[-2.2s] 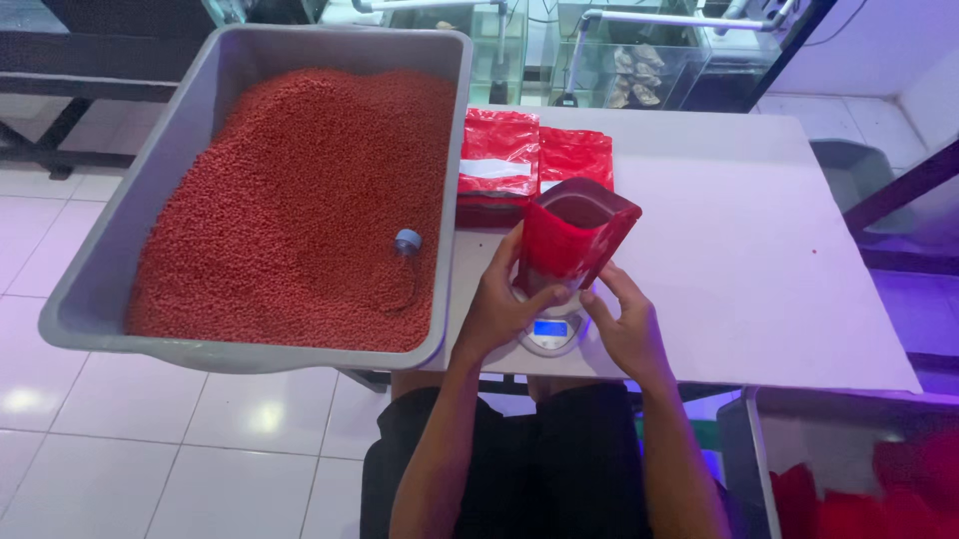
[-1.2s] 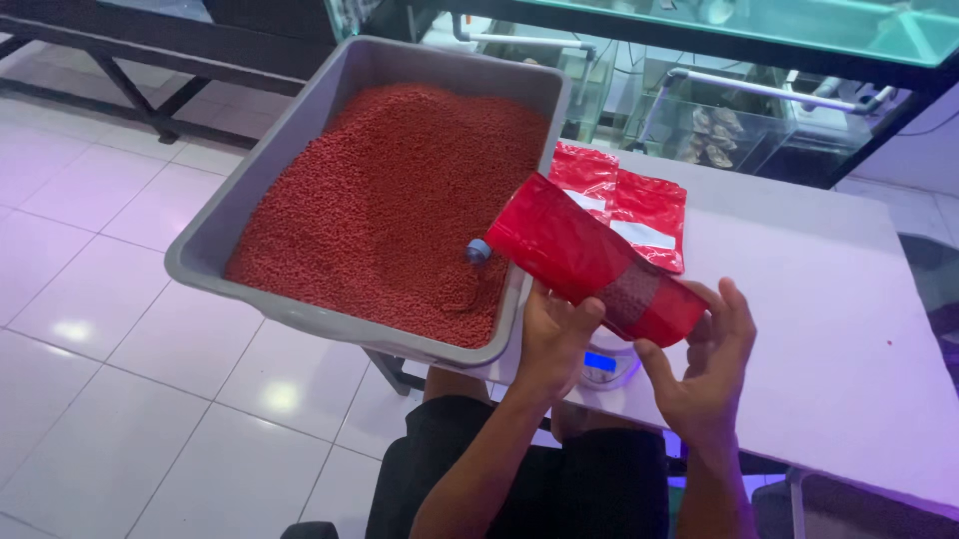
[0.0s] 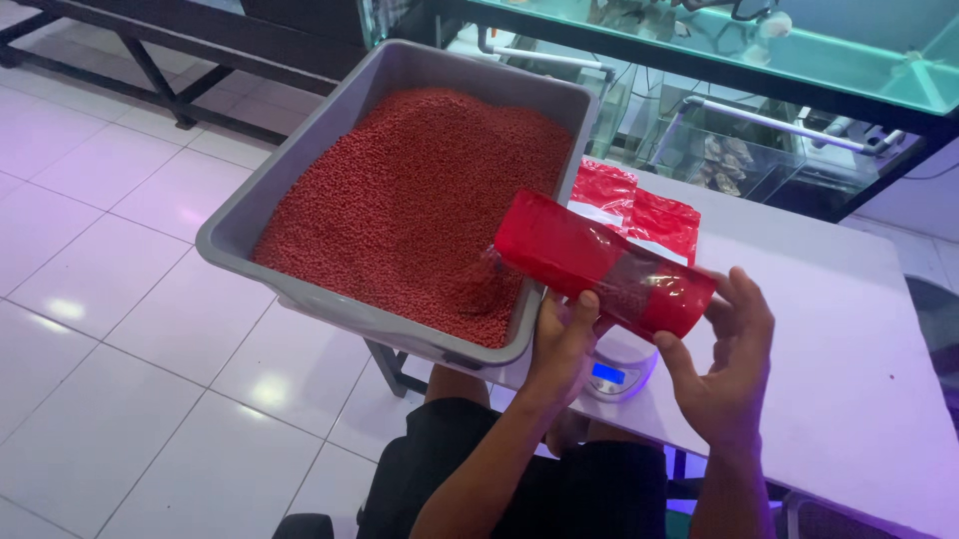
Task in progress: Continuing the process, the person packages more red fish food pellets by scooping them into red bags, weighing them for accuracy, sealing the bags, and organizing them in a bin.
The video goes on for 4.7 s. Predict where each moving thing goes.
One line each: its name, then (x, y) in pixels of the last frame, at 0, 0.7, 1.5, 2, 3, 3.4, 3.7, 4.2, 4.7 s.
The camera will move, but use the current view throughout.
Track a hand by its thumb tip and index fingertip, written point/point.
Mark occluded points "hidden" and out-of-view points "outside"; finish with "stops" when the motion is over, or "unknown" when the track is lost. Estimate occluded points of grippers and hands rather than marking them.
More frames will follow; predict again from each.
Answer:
red pouch with clear window: (602, 266) (634, 283) (662, 292) (659, 293) (754, 363) (773, 388) (747, 395) stops
left hand: (592, 297)/(589, 256) (639, 316)/(626, 277) (639, 317)/(630, 257) (639, 324)/(621, 260) (747, 397)/(740, 347) (769, 412)/(770, 338) (755, 377)/(769, 369) (775, 393)/(782, 376) (772, 384)/(775, 372)
right hand: (661, 334)/(735, 273) (604, 354)/(660, 296) (662, 338)/(694, 303) (671, 342)/(698, 306) (727, 396)/(774, 366) (744, 413)/(794, 377) (767, 396)/(782, 389) (773, 386)/(785, 384) (780, 389)/(788, 380)

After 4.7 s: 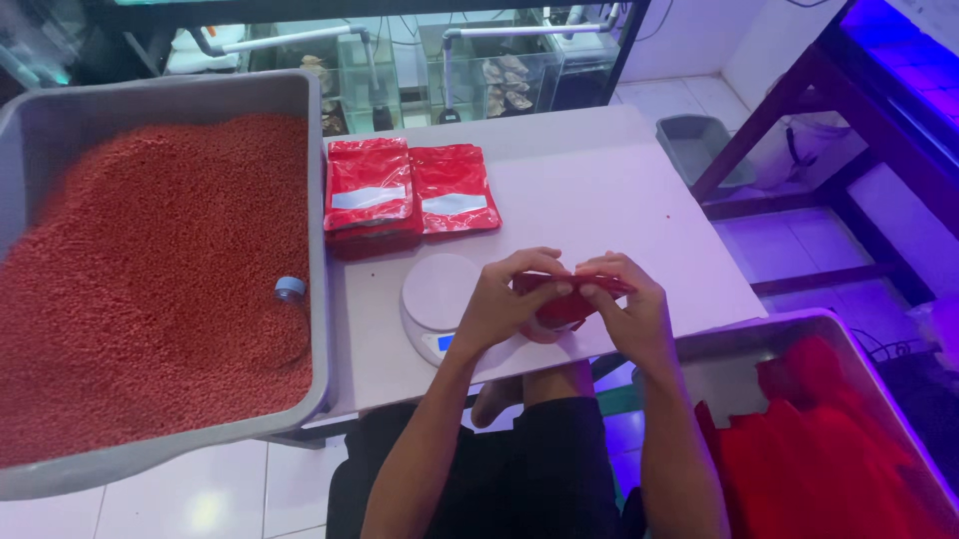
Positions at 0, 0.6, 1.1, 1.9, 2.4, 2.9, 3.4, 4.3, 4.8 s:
red pouch with clear window: (562, 302) (559, 303) (559, 304) (687, 306) (841, 367) (828, 394) (820, 394) hidden hidden
left hand: (566, 288)/(564, 277) (550, 281)/(549, 270) (546, 281)/(540, 274) (677, 308)/(678, 273) (817, 360)/(822, 324) (811, 390)/(811, 357) (805, 424)/(808, 384) (740, 335)/(745, 284) (537, 312)/(537, 287)
right hand: (577, 287)/(579, 276) (600, 291)/(609, 283) (598, 291)/(609, 285) (727, 318)/(727, 304) (897, 404)/(880, 380) (875, 418)/(860, 401) (839, 419)/(826, 420) (734, 360)/(762, 306) (520, 266)/(519, 236)

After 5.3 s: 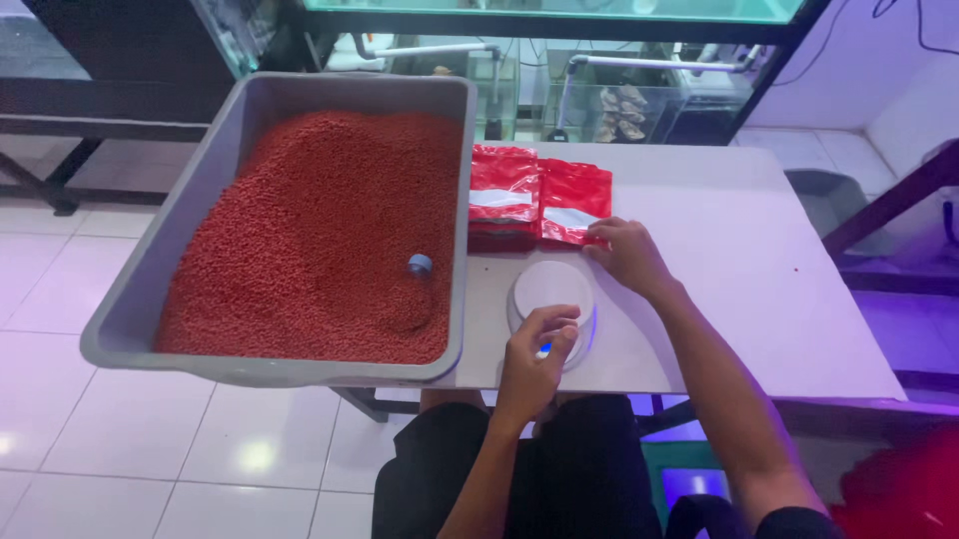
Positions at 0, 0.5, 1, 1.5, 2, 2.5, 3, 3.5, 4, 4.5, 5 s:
red pouch with clear window: (574, 202) (606, 240) (629, 281) (570, 347) (593, 354) (573, 354) (594, 368) (579, 317) (647, 290) (658, 312) (657, 317)
left hand: (574, 326)/(576, 309) (565, 319)/(549, 285) (589, 334)/(579, 327) (661, 408)/(630, 396) (704, 453)/(651, 430) (659, 396)/(639, 378) (639, 407)/(632, 374) (658, 374)/(631, 302) (695, 388)/(668, 314) (578, 293)/(542, 262) (577, 300)/(567, 290)
right hand: (586, 250)/(582, 236) (674, 240)/(669, 240) (706, 302)/(752, 267) (622, 433)/(640, 382) (640, 440)/(639, 399) (659, 385)/(648, 378) (683, 371)/(674, 363) (685, 382)/(678, 361) (664, 388)/(669, 327) (723, 398)/(706, 337) (699, 371)/(690, 336)

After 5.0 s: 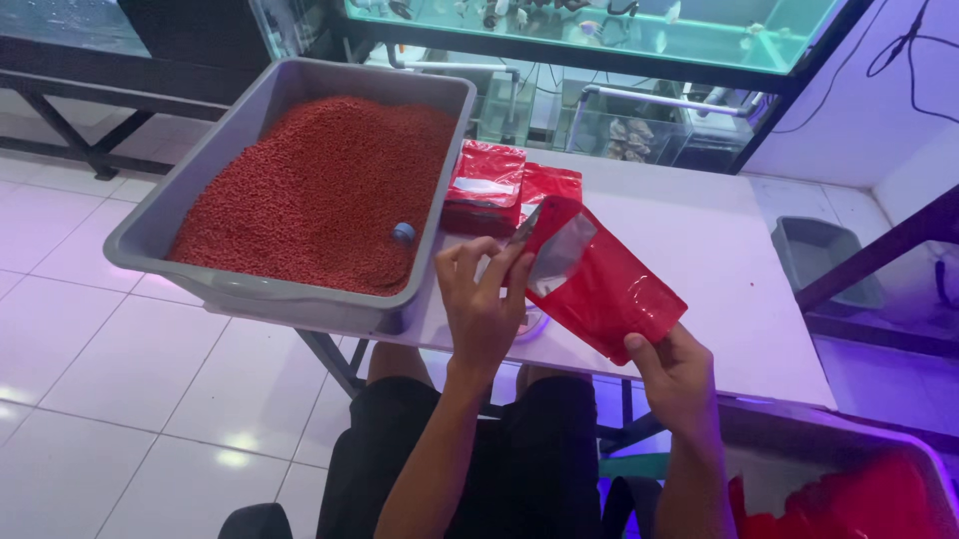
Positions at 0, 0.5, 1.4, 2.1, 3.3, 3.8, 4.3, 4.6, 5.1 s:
red pouch with clear window: (596, 280) (621, 291) (593, 296) (447, 191) (304, 173) (323, 184) (309, 178) (296, 174) (302, 174)
clear bottle scoop with blue cap: (394, 256) (394, 256) (394, 256) hidden (392, 240) (386, 113) (348, 92) (379, 221) (383, 226)
left hand: (526, 253)/(518, 243) (528, 280)/(526, 280) (615, 333)/(586, 257) (503, 239)/(423, 139) (350, 200)/(283, 133) (353, 213)/(298, 151) (343, 199)/(281, 148) (336, 193)/(265, 144) (340, 197)/(273, 146)
right hand: (631, 336)/(630, 308) (692, 322)/(678, 314) (651, 358)/(677, 338) (505, 251)/(508, 175) (413, 232)/(399, 221) (424, 119)/(395, 90) (411, 112)/(352, 71) (408, 203)/(402, 208) (400, 228)/(406, 216)

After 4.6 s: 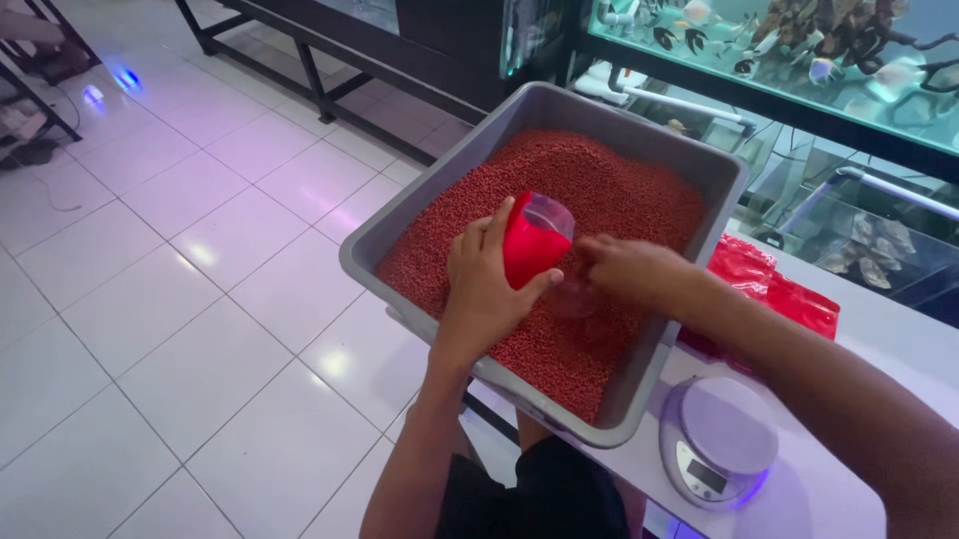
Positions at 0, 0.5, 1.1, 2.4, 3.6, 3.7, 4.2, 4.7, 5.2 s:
red pouch with clear window: (530, 243) (535, 244) (549, 265) (538, 253) (538, 237) (532, 247) (526, 262) (531, 264) (519, 249)
clear bottle scoop with blue cap: (577, 293) (593, 324) (630, 222) (627, 268) (546, 350) (551, 348) (640, 246) (600, 186) (564, 299)
left hand: (565, 279)/(509, 200) (567, 284)/(516, 203) (574, 309)/(540, 219) (563, 287)/(519, 208) (558, 275)/(519, 189) (555, 281)/(515, 199) (549, 298)/(511, 218) (551, 300)/(515, 219) (545, 284)/(499, 208)
right hand: (617, 286)/(606, 287) (615, 334)/(622, 317) (671, 249)/(651, 208) (657, 274)/(638, 250) (568, 356)/(584, 336) (565, 356)/(588, 339) (683, 259)/(658, 233) (636, 209)/(625, 175) (585, 285)/(579, 286)

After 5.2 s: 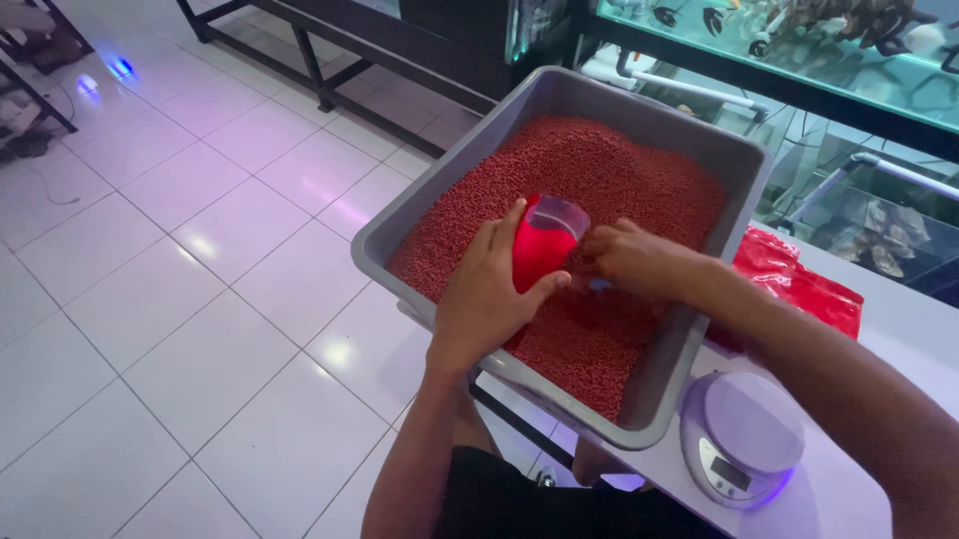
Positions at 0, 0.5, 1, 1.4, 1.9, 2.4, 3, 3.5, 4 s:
red pouch with clear window: (544, 246) (543, 250) (552, 263) stops
clear bottle scoop with blue cap: (587, 296) (624, 258) (639, 204) (656, 164) (594, 317) (658, 238) (638, 185) (577, 351) (638, 293)
left hand: (574, 283)/(522, 202) (571, 284)/(525, 205) (576, 299)/(541, 213) (575, 298)/(539, 215) (569, 304)/(544, 213) (575, 299)/(539, 215) (575, 300)/(543, 217) stops
right hand: (607, 281)/(600, 282) (660, 255)/(638, 249) (684, 235)/(668, 186) (697, 183)/(670, 146) (618, 323)/(619, 302) (701, 235)/(675, 215) (678, 199)/(663, 171) (590, 363)/(599, 338) (661, 297)/(660, 282)

